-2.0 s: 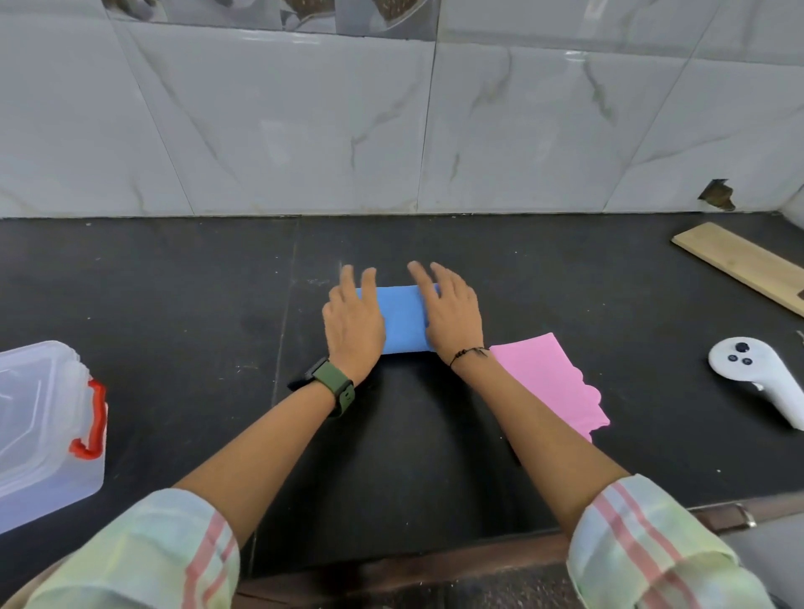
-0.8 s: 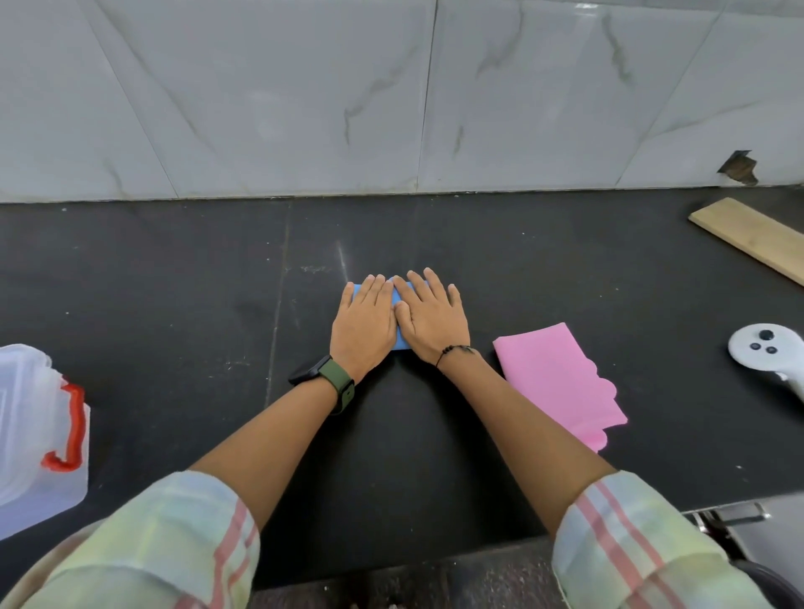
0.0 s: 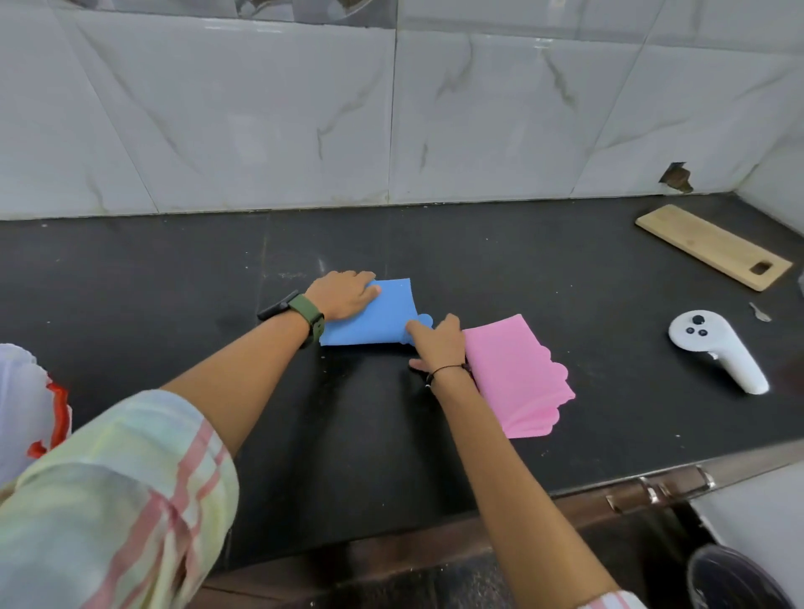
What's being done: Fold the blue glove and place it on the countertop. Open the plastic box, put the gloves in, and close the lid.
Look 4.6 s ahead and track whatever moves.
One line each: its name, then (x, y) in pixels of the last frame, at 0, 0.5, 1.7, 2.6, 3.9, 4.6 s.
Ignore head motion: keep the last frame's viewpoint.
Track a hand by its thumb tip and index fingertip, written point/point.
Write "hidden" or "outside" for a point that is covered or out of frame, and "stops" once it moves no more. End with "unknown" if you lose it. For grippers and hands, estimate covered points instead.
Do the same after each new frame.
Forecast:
blue rubber glove: (374, 314) (372, 325) (423, 384) (428, 420) (378, 412) (378, 412)
clear plastic box with red handles: (30, 427) (30, 427) (30, 427) (30, 427) outside outside
clear plastic lid: (15, 396) (15, 396) (15, 396) (15, 396) outside outside
left hand: (375, 286)/(368, 275) (371, 298)/(355, 300) (382, 368)/(379, 373) (386, 365)/(386, 332) outside outside
right hand: (410, 325)/(440, 319) (405, 325)/(418, 319) (420, 339)/(401, 348) (401, 340)/(400, 325) outside (10, 406)/(26, 386)

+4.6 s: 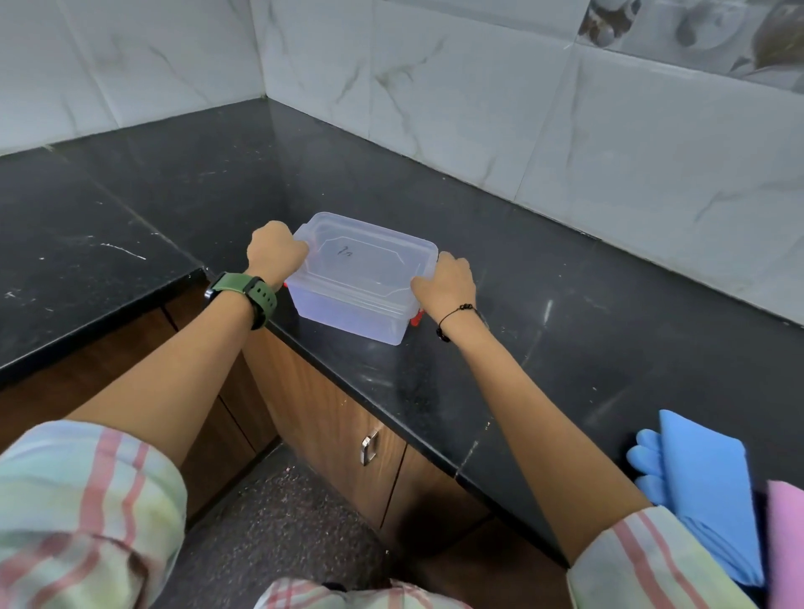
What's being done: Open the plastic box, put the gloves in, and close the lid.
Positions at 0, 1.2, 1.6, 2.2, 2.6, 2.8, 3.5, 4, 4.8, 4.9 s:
blue rubber glove: (703, 490) (703, 490) (703, 490) (703, 490) (703, 490) (703, 490) (703, 490) (703, 490) (718, 497) (716, 497)
clear plastic box with red handles: (359, 296) (558, 357) (560, 357) (585, 348) stops
clear plastic lid: (363, 261) (562, 327) (562, 325) (578, 314) (521, 425) (519, 434) (513, 443) (513, 452) (508, 460) (508, 460)
left hand: (288, 251)/(285, 249) (498, 285)/(491, 288) (503, 279)/(498, 279) (513, 259)/(502, 269) (454, 386)/(443, 384) (452, 389)/(451, 384) (447, 414)/(444, 414) (459, 437)/(447, 419) (759, 467)/(747, 432) (721, 475)/(702, 448)
right hand: (421, 279)/(428, 273) (644, 358)/(649, 361) (647, 356)/(661, 369) (707, 353)/(701, 354) (655, 469)/(652, 469) (651, 484)/(637, 497) (639, 517)/(624, 525) (644, 530)/(638, 540) (749, 583)/(756, 572) (723, 578)/(729, 571)

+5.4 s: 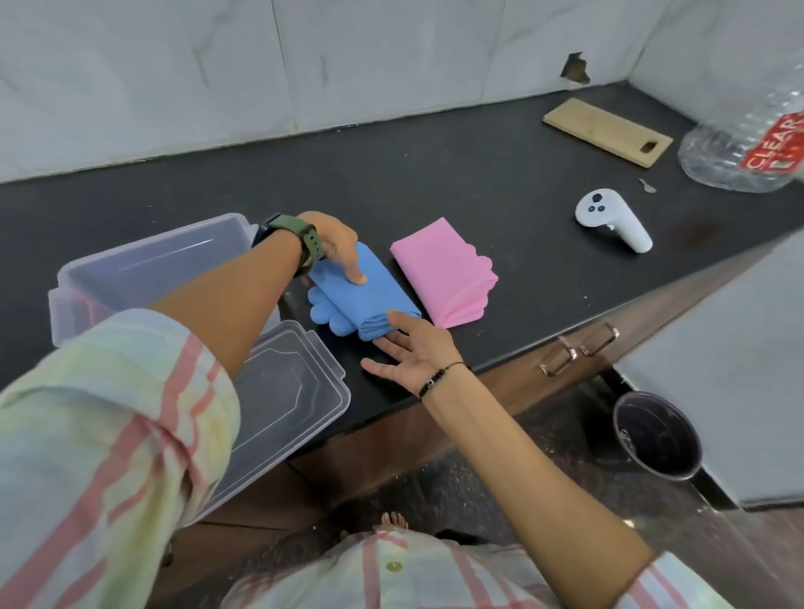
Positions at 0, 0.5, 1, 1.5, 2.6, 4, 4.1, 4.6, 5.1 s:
blue rubber glove: (361, 295) (362, 287) (341, 225) (123, 254) (187, 314) hidden hidden hidden hidden
pink rubber glove: (445, 272) (445, 272) (445, 272) (445, 272) (445, 272) (443, 269) (444, 270) (444, 270) (426, 255)
left hand: (359, 286)/(343, 286) (364, 280)/(342, 274) (335, 212)/(324, 217) (90, 237)/(91, 248) (154, 280)/(148, 266) (428, 248)/(428, 240) (431, 248)/(425, 242) (429, 260)/(425, 261) (409, 245)/(414, 247)
right hand: (379, 319)/(385, 318) (372, 295)/(373, 297) (365, 238)/(368, 237) (165, 230)/(170, 229) (203, 284)/(208, 281) (461, 296)/(483, 289) (466, 310)/(487, 304) (445, 300)/(456, 307) (433, 282)/(440, 280)

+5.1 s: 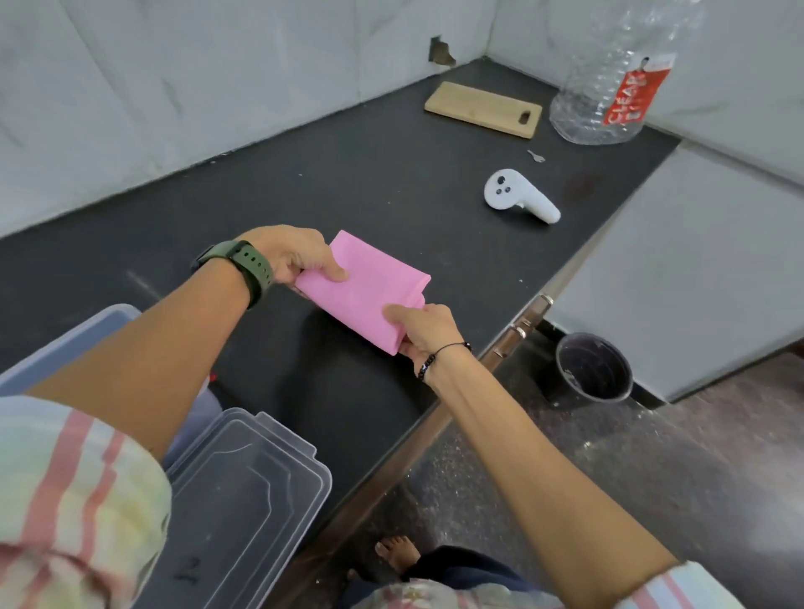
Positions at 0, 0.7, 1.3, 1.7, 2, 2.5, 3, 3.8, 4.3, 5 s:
pink rubber glove: (366, 289) outside (58, 422) (78, 427) (75, 446) (102, 429) (76, 434) stops
clear plastic lid: (232, 515) (232, 515) (232, 515) (232, 515) (232, 515) (232, 515) (232, 515) (215, 511) (206, 519) (88, 400)
left hand: (343, 282)/(348, 280) outside outside (14, 433)/outside (38, 446)/(28, 430) (85, 447)/(74, 403) (133, 554)/(144, 513) outside outside outside
right hand: (381, 316)/(388, 312) (26, 394)/(15, 379) (118, 397)/(128, 386) (101, 371)/(112, 352) (86, 402)/(70, 400) (122, 420)/(123, 406) (188, 443)/(151, 467) (334, 428)/(282, 464) (305, 454)/(309, 454) (135, 282)/(150, 312)

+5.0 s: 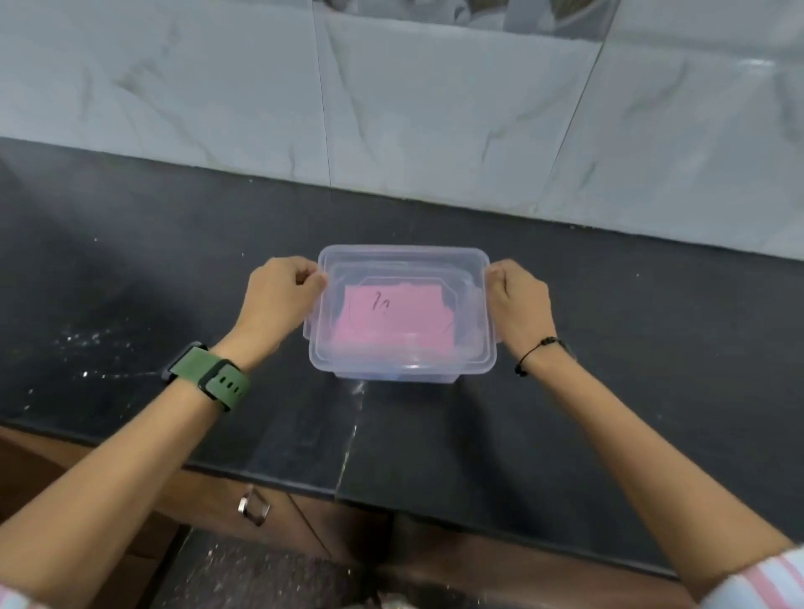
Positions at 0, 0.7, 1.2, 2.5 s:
blue rubber glove: (392, 368) (392, 368) (392, 368) (456, 399)
pink rubber glove: (394, 320) (394, 320) (394, 320) (465, 348)
clear plastic box with red handles: (398, 329) (398, 329) (399, 325) (466, 356)
clear plastic lid: (402, 309) (397, 308) (399, 313) (469, 340)
left hand: (316, 271)/(322, 283) (322, 271)/(319, 296) (321, 274)/(322, 295) (401, 287)/(398, 308)
right hand: (496, 265)/(485, 288) (476, 275)/(474, 291) (478, 285)/(475, 296) (558, 317)/(554, 340)

